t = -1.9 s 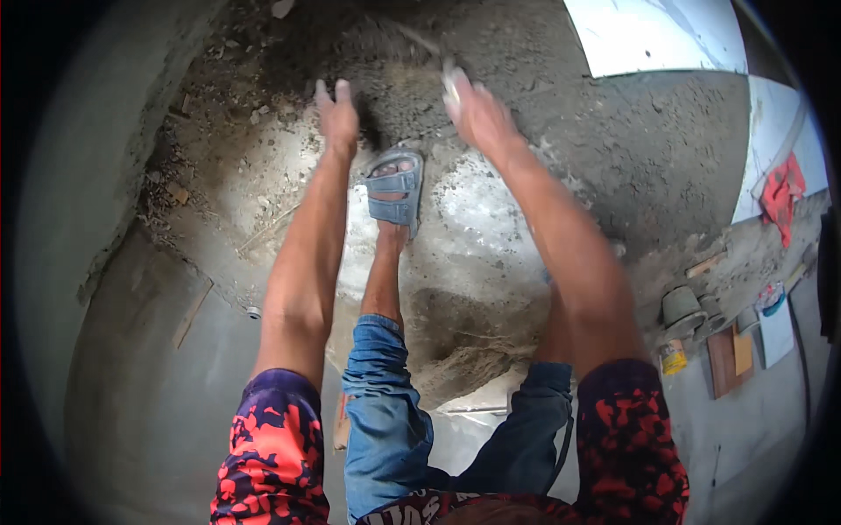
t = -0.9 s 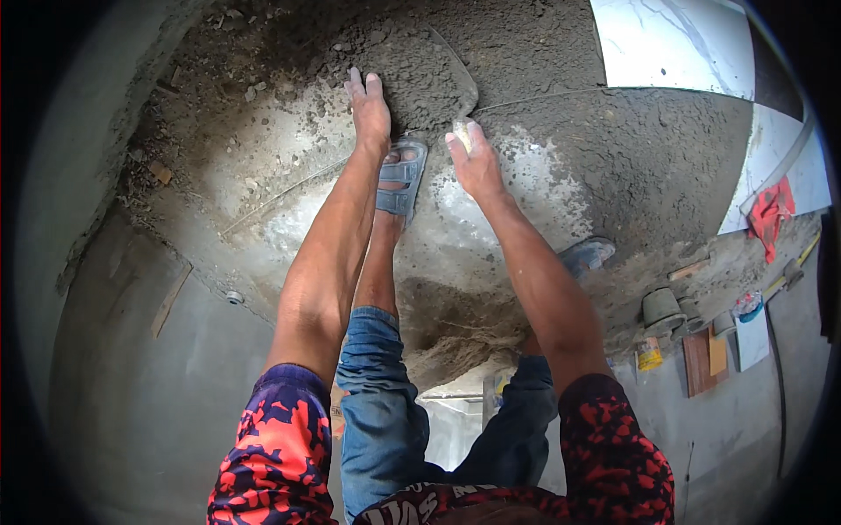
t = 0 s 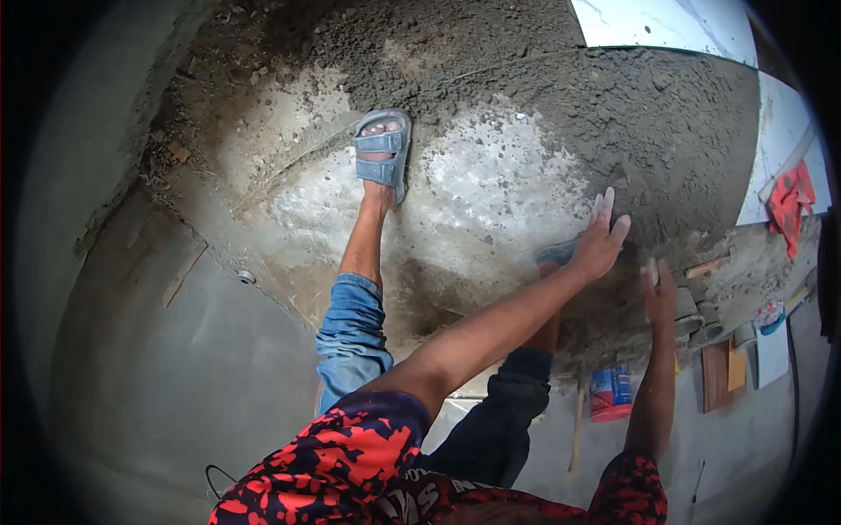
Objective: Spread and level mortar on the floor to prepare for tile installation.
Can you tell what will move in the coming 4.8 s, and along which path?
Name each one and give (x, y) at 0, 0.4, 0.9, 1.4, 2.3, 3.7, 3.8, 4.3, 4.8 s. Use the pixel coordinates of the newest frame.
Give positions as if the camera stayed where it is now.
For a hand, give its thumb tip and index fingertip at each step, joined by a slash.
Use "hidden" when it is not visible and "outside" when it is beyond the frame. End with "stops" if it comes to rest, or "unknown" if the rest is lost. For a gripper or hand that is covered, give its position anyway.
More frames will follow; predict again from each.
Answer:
steel trowel with pale wooden handle: (647, 249) (570, 128) (534, 94) (396, 114) (597, 124) (584, 120) (586, 140) (614, 158) (614, 227)
left hand: (625, 216)/(605, 188) (389, 112)/(379, 104) (369, 100)/(355, 92) (360, 87)/(345, 96) (484, 125)/(469, 112) (477, 213)/(471, 202) (478, 216)/(470, 206) (475, 217)/(468, 205) (506, 229)/(497, 206)
right hand: (645, 265)/(654, 250) (560, 168)/(571, 159) (522, 131)/(526, 131) (402, 130)/(420, 118) (594, 167)/(600, 164) (584, 141)/(570, 147) (579, 170)/(583, 176) (590, 177)/(596, 182) (596, 242)/(593, 240)

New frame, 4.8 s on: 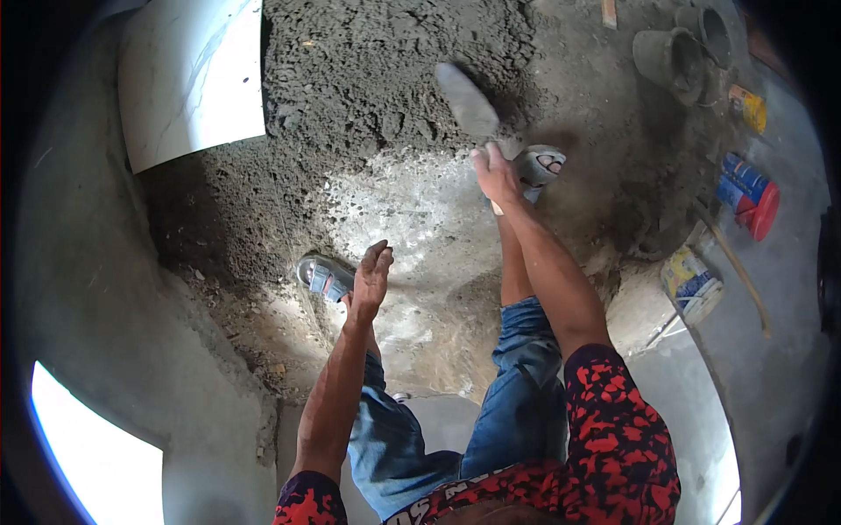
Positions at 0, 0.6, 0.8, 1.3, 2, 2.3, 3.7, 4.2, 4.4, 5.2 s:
steel trowel with pale wooden handle: (476, 115) (510, 30) (507, 46) (519, 26) (525, 19) (472, 61) (466, 133) (444, 97) (509, 85) (409, 101)
left hand: (388, 250)/(384, 237) (418, 253)/(411, 246) (432, 247)/(423, 240) (427, 250)/(423, 245) (435, 247)/(427, 240) (435, 247)/(427, 240) (399, 265)/(397, 259) (418, 278)/(416, 270) (422, 278)/(423, 268) (417, 286)/(420, 278)
right hand: (476, 148)/(488, 142) (539, 48)/(547, 45) (535, 64)/(543, 60) (546, 39)/(554, 32) (541, 19)/(537, 31) (485, 72)/(496, 76) (465, 164)/(479, 154) (471, 128)/(475, 110) (484, 116)/(494, 114) (421, 134)/(428, 114)

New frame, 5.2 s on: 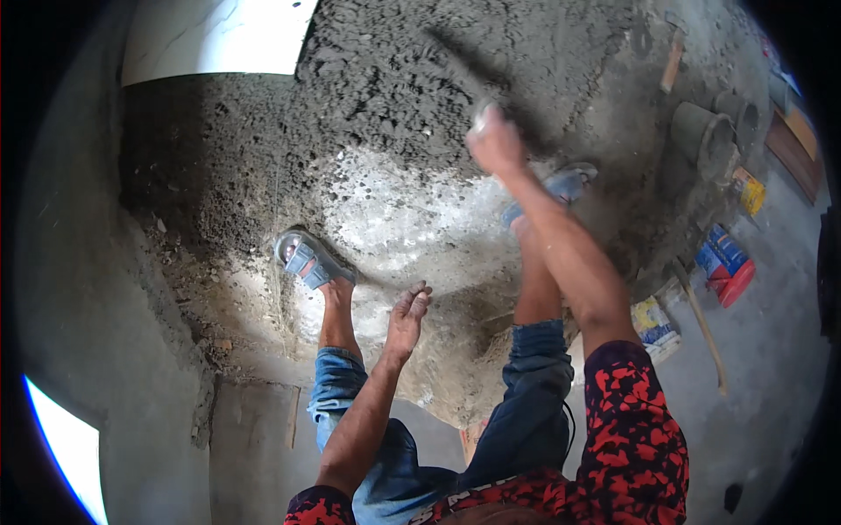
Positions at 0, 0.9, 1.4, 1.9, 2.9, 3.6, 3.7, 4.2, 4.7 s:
steel trowel with pale wooden handle: (473, 87) (484, 66) (504, 109) (428, 78) (541, 166) (463, 119) (441, 147) (443, 91) (478, 71)
left hand: (423, 288)/(422, 278) (433, 277)/(436, 265) (440, 275)/(444, 262) (444, 279)/(446, 267) (413, 281)/(412, 269) (425, 277)/(426, 267) (431, 283)/(432, 272) (451, 278)/(454, 267) (449, 276)/(452, 264)
right hand: (474, 125)/(487, 108) (466, 100)/(483, 87) (482, 145)/(497, 135) (478, 92)/(472, 82) (530, 188)/(524, 192) (476, 155)/(491, 148) (466, 168)/(477, 154) (477, 103)/(488, 88) (515, 94)/(521, 82)

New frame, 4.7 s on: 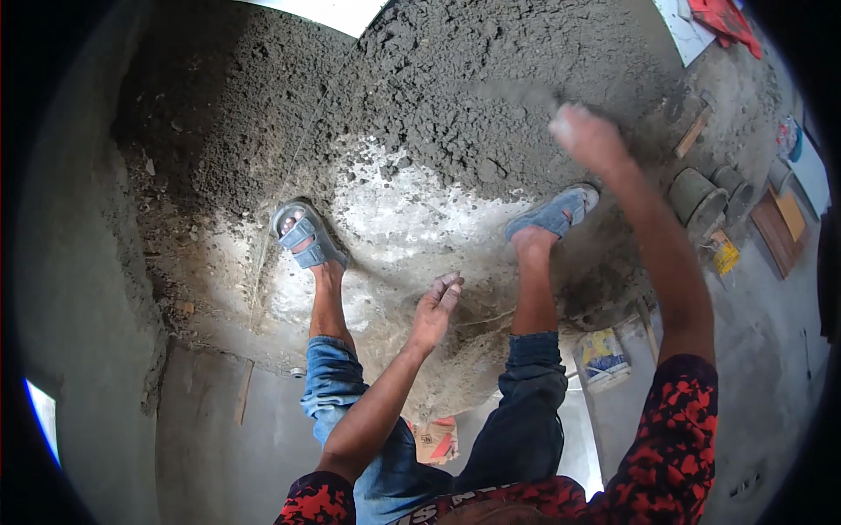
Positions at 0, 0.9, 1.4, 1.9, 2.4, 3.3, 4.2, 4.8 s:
steel trowel with pale wooden handle: (528, 98) (634, 92) (571, 100) (578, 86) (578, 65) (649, 118) (591, 92) (562, 115)
right hand: (556, 131)/(564, 121) (641, 111)/(650, 102) (528, 95)/(545, 102) (560, 107)/(581, 104) (582, 96)/(588, 99) (645, 123)/(628, 118) (583, 93)/(554, 87) (585, 141)/(594, 133)

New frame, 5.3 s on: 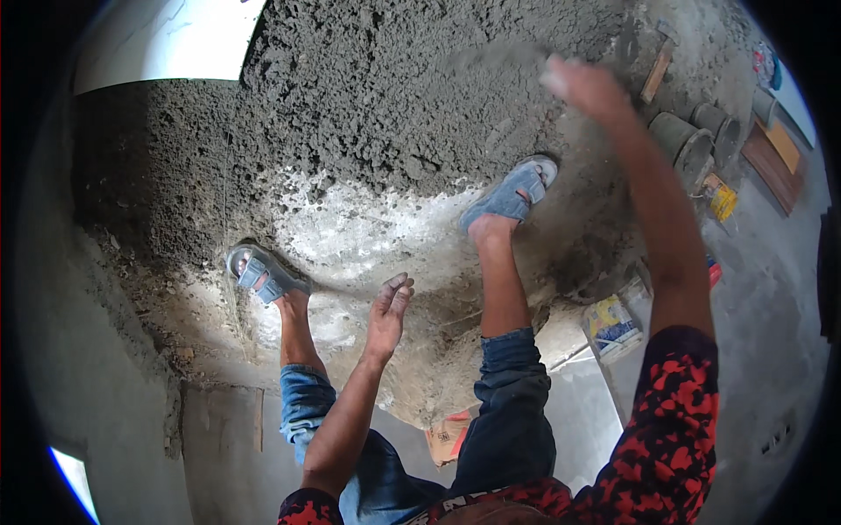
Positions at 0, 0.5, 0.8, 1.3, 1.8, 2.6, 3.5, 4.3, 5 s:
steel trowel with pale wooden handle: (515, 58) (574, 68) (448, 25) (466, 26) (410, 18) outside (420, 52) (390, 94) (394, 74)
right hand: (548, 76)/(562, 67) (557, 83)/(553, 93) (407, 33)/(423, 37) (444, 47)/(462, 43) (375, 37)/(394, 36) outside (445, 84)/(461, 76) (428, 115)/(443, 100) (431, 90)/(453, 76)

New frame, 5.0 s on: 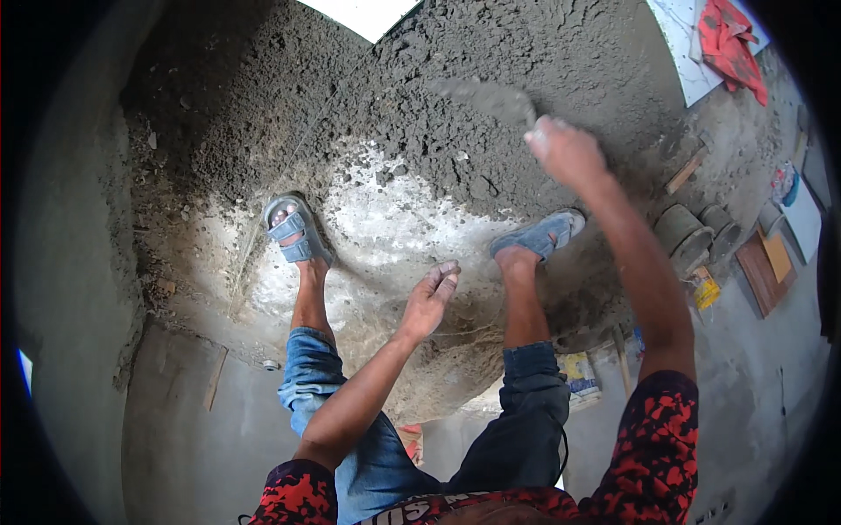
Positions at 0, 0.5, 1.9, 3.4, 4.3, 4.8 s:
steel trowel with pale wooden handle: (505, 105) (493, 142) (528, 174) (543, 77) (617, 27) (506, 25)
right hand: (530, 132)/(547, 127) (523, 162)/(535, 151) (557, 188)/(567, 181) (570, 103)/(581, 94) (623, 44)/(637, 49) (516, 28)/(492, 45)

